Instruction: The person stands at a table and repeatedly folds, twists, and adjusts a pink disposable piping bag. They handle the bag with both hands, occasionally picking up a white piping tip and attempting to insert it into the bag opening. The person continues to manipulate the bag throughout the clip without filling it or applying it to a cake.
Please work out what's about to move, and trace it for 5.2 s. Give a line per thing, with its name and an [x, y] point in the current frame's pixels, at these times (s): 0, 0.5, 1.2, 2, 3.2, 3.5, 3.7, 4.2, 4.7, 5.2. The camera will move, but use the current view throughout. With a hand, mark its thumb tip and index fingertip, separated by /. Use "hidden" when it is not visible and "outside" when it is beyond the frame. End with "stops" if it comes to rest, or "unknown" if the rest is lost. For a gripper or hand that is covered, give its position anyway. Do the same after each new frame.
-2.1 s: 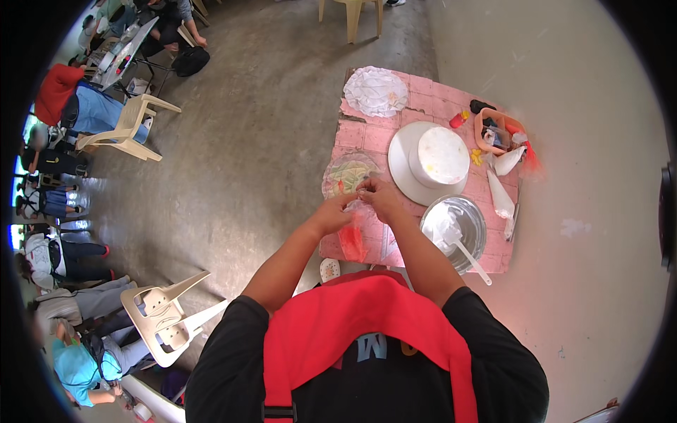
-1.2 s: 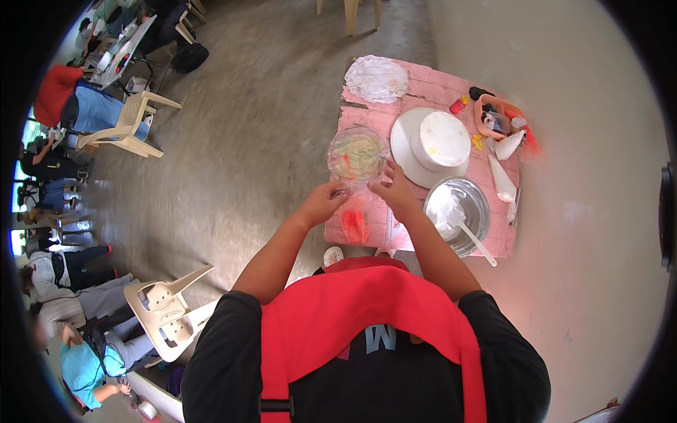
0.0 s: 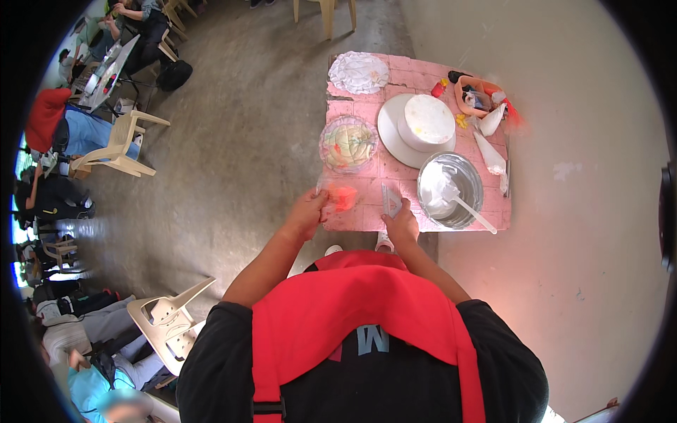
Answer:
pink piping bag: [343, 197] [356, 204] [358, 203] [358, 203] [363, 206] [364, 201] [364, 203] [363, 198] [365, 195] [361, 193]
left hand: [326, 190]/[331, 190] [333, 208]/[332, 207] [338, 215]/[338, 214] [342, 217]/[337, 222] [344, 213]/[339, 211] [342, 211]/[337, 209] [338, 211]/[333, 205] [343, 210]/[340, 195] [344, 222]/[348, 221] [345, 226]/[346, 225]
right hand: [384, 218]/[406, 200] [390, 221]/[405, 214] [354, 218]/[356, 213] [366, 210]/[370, 205] [367, 226]/[366, 218] [376, 219]/[377, 215] [372, 225]/[372, 222] [374, 219]/[377, 214] [376, 214]/[376, 213] [370, 214]/[369, 211]

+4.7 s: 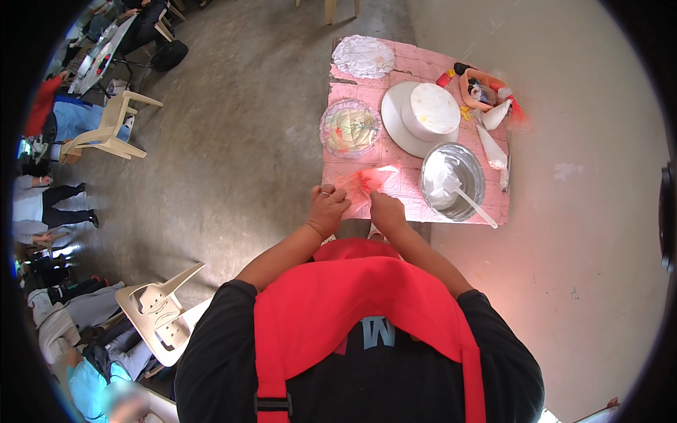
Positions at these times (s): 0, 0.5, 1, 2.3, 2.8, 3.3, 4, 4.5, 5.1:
white triangular plastic scraper: hidden hidden [383, 193] [386, 179] stops
left hand: [342, 208]/[346, 208] [342, 213]/[343, 212] [276, 191]/[289, 189] [220, 269]/[252, 254] [204, 310]/[226, 275] [209, 336]/[229, 297] [207, 328]/[235, 291] [186, 332]/[203, 285] [188, 330]/[203, 282]
right hand: [374, 202]/[375, 201] [368, 201]/[367, 199] [387, 193]/[391, 187] [275, 284]/[270, 277] [256, 301]/[257, 301] [256, 319]/[251, 319] [260, 328]/[259, 318] [250, 310]/[243, 306] [246, 308]/[244, 304]

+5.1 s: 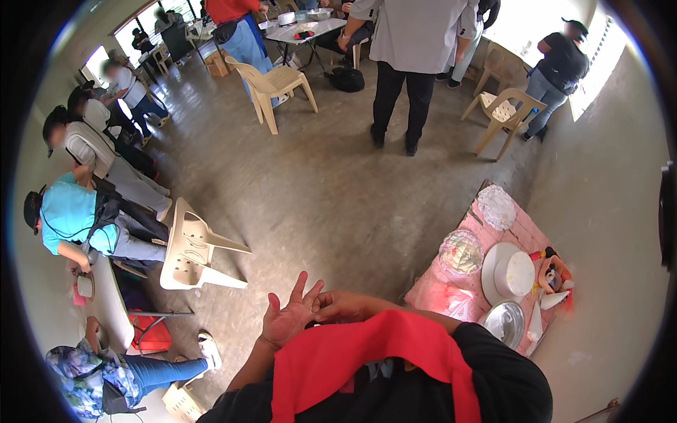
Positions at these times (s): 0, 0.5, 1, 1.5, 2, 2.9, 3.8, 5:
left hand: [269, 293]/[308, 273] [267, 299]/[302, 284] [311, 312]/[314, 306] [283, 301]/[278, 297] [401, 280]/[416, 258] [426, 300]/[446, 270] [405, 299]/[424, 271] [425, 288]/[425, 285]
right hand: [317, 317]/[317, 313] [314, 324]/[315, 323] [327, 312]/[327, 308] [419, 372]/[419, 369] [409, 389]/[407, 384] [421, 359]/[423, 359] [427, 320]/[420, 317] [432, 313]/[426, 314]

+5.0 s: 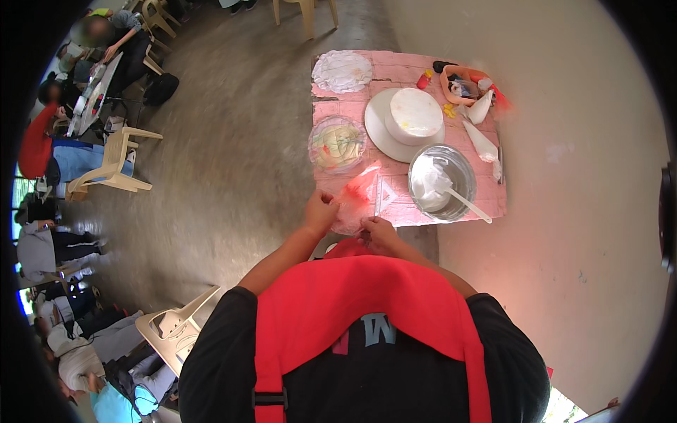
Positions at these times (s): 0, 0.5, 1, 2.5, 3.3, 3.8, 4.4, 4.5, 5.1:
white triangular plastic scraper: [385, 196] [385, 196] [384, 191] [355, 192] [356, 195] [351, 190] [356, 194] [356, 195] hidden
left hand: [335, 203]/[332, 200] [354, 219]/[353, 210] [355, 220]/[352, 215] [336, 208]/[339, 205] [341, 213]/[332, 206] [338, 213]/[337, 211] stops
right hand: [361, 219]/[359, 222] [354, 225]/[353, 210] [379, 211]/[374, 199] [361, 199]/[358, 190] [359, 204]/[358, 190] [358, 198]/[357, 192] [356, 204]/[359, 200] [354, 208]/[357, 205] [354, 212]/[355, 209]

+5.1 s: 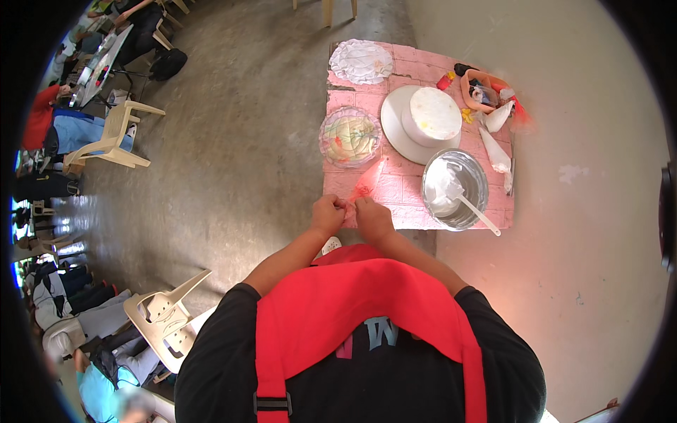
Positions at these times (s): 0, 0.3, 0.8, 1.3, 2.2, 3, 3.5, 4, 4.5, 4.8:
left hand: [342, 208]/[342, 207] [342, 208]/[341, 207] [342, 204]/[340, 202] [339, 199]/[337, 196] [354, 202]/[352, 197] [347, 201]/[346, 198] [353, 212]/[359, 207] stops
right hand: [360, 209]/[361, 206] [364, 204]/[364, 200] [365, 209]/[366, 207] [365, 209]/[368, 205] [383, 212]/[389, 205] [370, 201]/[370, 197] [368, 208]/[372, 206] [371, 212]/[375, 210] [377, 203]/[379, 200] [375, 205]/[375, 200]

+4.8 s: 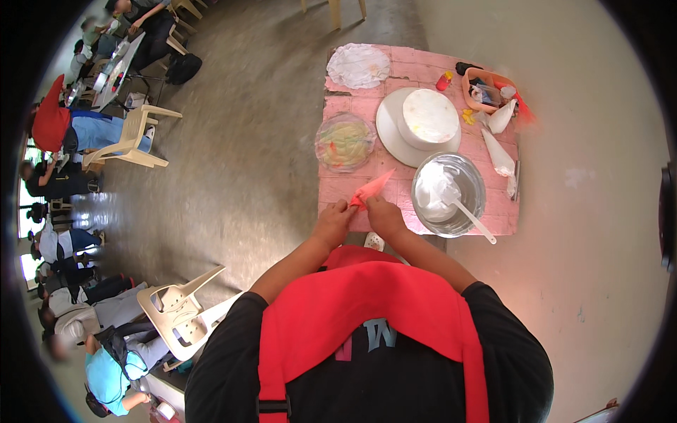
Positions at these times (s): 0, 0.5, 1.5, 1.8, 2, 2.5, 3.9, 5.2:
pink piping bag: [368, 191] [369, 194] [365, 198] [360, 201] [353, 204] [350, 206] [367, 187] [367, 190]
white triangular plastic scraper: hidden hidden hidden [386, 206] [380, 208] [362, 215] stops
left hand: [347, 219]/[356, 207] [348, 218]/[356, 211] [349, 218]/[354, 212] [337, 221]/[344, 215] [327, 223]/[336, 218] [324, 225]/[334, 217] [350, 211]/[347, 198] [338, 188]/[335, 183]
right hand: [370, 209]/[370, 205] [376, 208]/[379, 206] [376, 210]/[379, 206] [394, 210]/[402, 201] [391, 212]/[402, 194] [389, 194]/[384, 187] [397, 172]/[401, 172] [404, 186]/[407, 185]

